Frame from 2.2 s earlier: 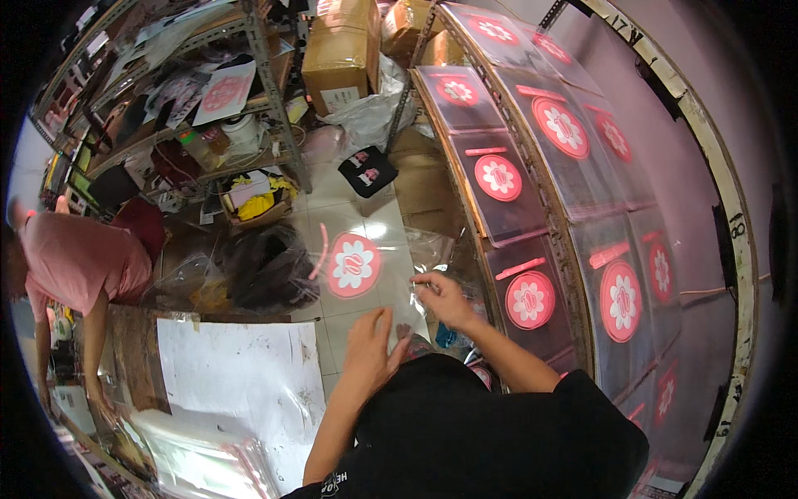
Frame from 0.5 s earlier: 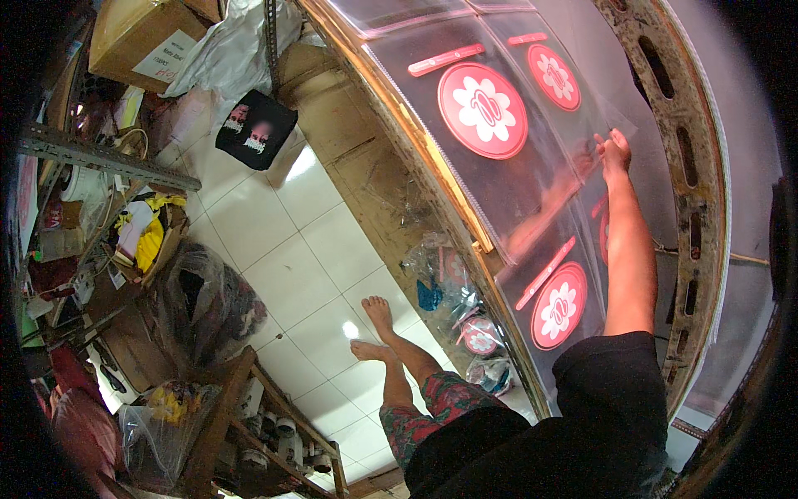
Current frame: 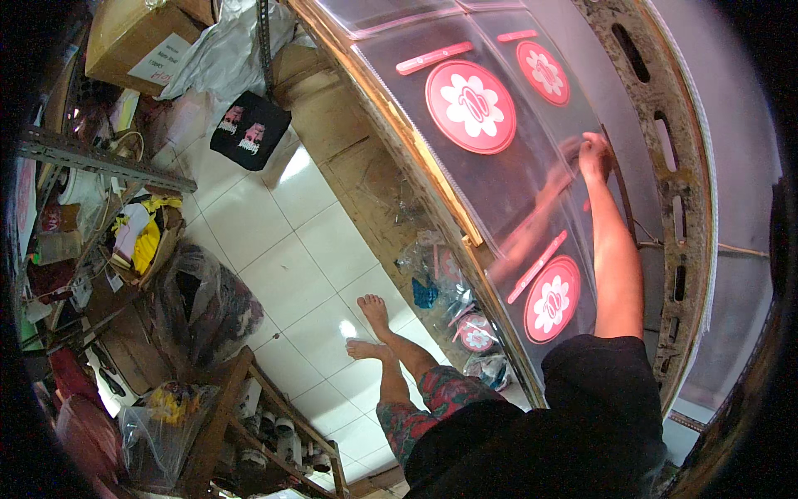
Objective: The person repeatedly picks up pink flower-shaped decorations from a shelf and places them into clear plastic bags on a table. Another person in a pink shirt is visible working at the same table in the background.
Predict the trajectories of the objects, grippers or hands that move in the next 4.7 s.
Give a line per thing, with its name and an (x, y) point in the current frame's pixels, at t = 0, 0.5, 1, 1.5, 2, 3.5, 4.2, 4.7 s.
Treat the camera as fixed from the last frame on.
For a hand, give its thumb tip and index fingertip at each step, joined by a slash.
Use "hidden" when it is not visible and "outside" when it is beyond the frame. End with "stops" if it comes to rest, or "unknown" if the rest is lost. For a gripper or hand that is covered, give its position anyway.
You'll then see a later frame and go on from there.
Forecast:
clear plastic bag with pink flower print: hidden hidden hidden hidden hidden outside (474, 304) (494, 118)
left hand: outside (286, 497)/(255, 498) outside outside outside outside outside outside
right hand: (587, 142)/(589, 133) (565, 151)/(560, 137) (372, 422)/(361, 414) (372, 385)/(366, 373) (396, 396)/(389, 387) (515, 392)/(503, 381) (513, 131)/(510, 105) (528, 148)/(529, 135)

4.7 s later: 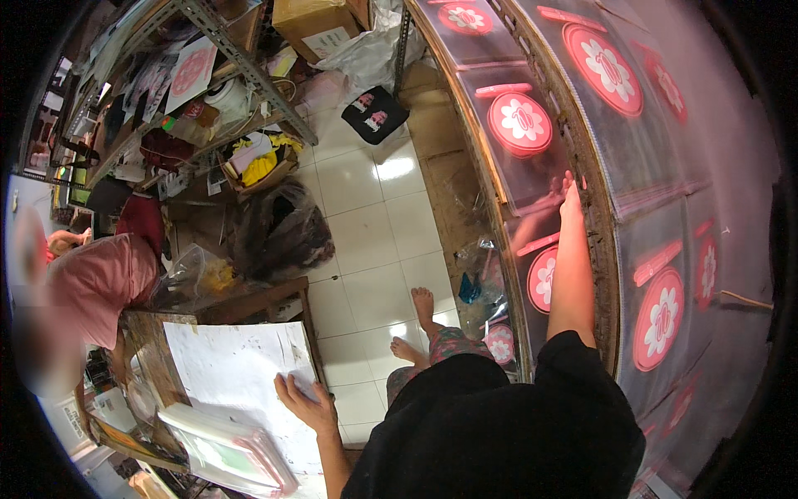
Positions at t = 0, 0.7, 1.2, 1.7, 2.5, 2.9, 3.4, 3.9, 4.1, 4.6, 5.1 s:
clear plastic bag with pink flower print: hidden hidden hidden hidden hidden (163, 490) (163, 490) (182, 453) (207, 459) (349, 434) (469, 315)
left hand: (312, 383)/(288, 376) (312, 384)/(287, 376) (312, 385)/(287, 378) (311, 382)/(288, 375) (320, 406)/(304, 393) (301, 474)/(294, 466) (250, 479)/(233, 482) (217, 450)/(212, 447) (265, 452)/(259, 450) (422, 453)/(410, 434) (325, 438)/(312, 427)
right hand: (572, 176)/(576, 167) (579, 176)/(584, 169) (572, 179)/(582, 174) (577, 178)/(587, 180) (392, 296)/(386, 285) (389, 343)/(381, 333) (398, 353)/(393, 343) (406, 377)/(403, 367) (379, 430)/(366, 412) (434, 401)/(424, 387) (552, 311)/(558, 273)

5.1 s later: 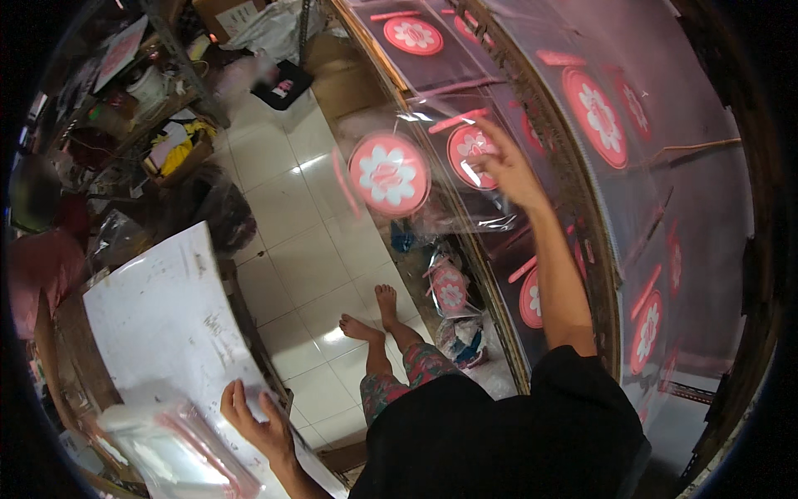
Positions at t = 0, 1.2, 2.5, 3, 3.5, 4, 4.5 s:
clear plastic bag with pink flower print: (389, 175) (550, 136) (547, 133) (544, 131) (536, 128) hidden hidden
left hand: (260, 397)/(240, 383) (440, 146)/(411, 123) (451, 149)/(425, 121) (448, 148)/(425, 121) (445, 155)/(419, 129) (399, 341)/(389, 327) (271, 438)/(247, 431)
right hand: (485, 168)/(476, 127) (589, 191)/(602, 182) (578, 192)/(577, 186) (572, 193)/(571, 186) (549, 192)/(550, 182) (425, 244)/(418, 230) (311, 336)/(300, 327)

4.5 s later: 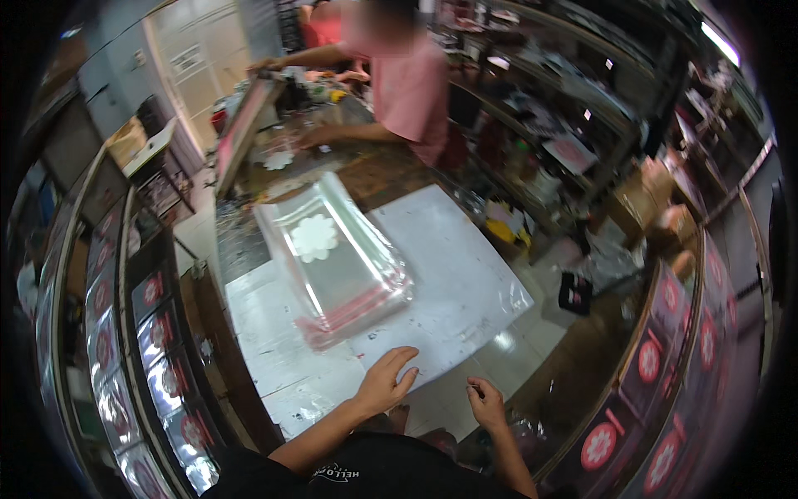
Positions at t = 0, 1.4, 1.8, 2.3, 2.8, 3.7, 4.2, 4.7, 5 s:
left hand: (415, 373)/(415, 354) (364, 372)/(362, 358) (358, 366)/(357, 353) (348, 362)/(349, 348) (360, 367)/(359, 353) stops
right hand: (470, 389)/(470, 380) (466, 433)/(467, 431) (460, 420)/(462, 417) (452, 443)/(453, 440) (459, 417)/(461, 415) (464, 426)/(467, 422) stops

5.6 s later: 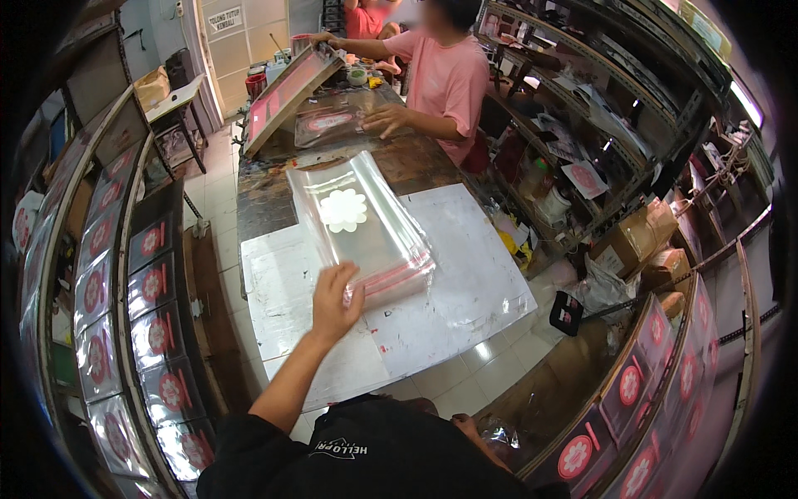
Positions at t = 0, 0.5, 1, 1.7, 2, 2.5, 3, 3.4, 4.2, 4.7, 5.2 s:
clear plastic bag with pink flower print: (328, 122) (355, 170) (464, 274) (526, 418) (572, 406) (574, 451) (575, 456) (575, 453) (562, 445) (534, 450) (537, 445)
left hand: (359, 288)/(356, 267) (345, 229)/(347, 217) (439, 348)/(444, 344) (474, 391)/(484, 387) (446, 340)/(453, 333) (440, 342)/(448, 333) (440, 341)/(447, 332) (439, 339)/(447, 331) (582, 405)/(591, 402) (550, 461)/(569, 458) (551, 462)/(559, 457)
right hand: (451, 418)/(452, 415) (449, 428)/(449, 428) (482, 384)/(478, 369) (538, 461)/(553, 449) (575, 451)/(586, 446) outside outside outside (523, 482)/(532, 468) (496, 492)/(504, 478) (498, 492)/(507, 477)

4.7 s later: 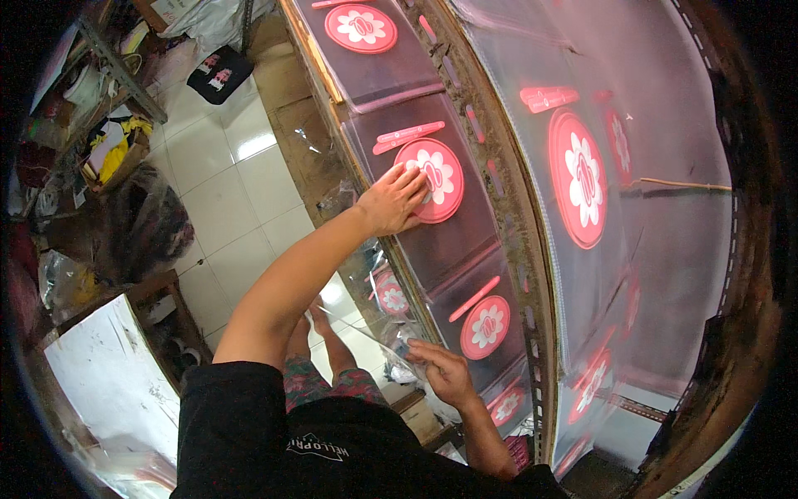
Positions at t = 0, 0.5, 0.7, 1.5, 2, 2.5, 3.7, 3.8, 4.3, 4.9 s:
clear plastic bag with pink flower print: (380, 343) (374, 333) (373, 328) (382, 341) (386, 339) (386, 221) (428, 182) stops
left hand: (417, 219)/(427, 186) (418, 219)/(417, 200) (417, 217)/(421, 190) (386, 209)/(396, 158) (387, 204)/(394, 156) (211, 156)/(222, 134) (380, 177)/(349, 163) stops
right hand: (431, 364)/(411, 349) (432, 357)/(412, 341) (427, 354)/(407, 342) (422, 349)/(402, 337) (427, 349)/(407, 334) (485, 254)/(486, 237) (473, 248)/(485, 238) (470, 252)/(482, 243) (445, 266)/(450, 252) (445, 267)/(454, 249)

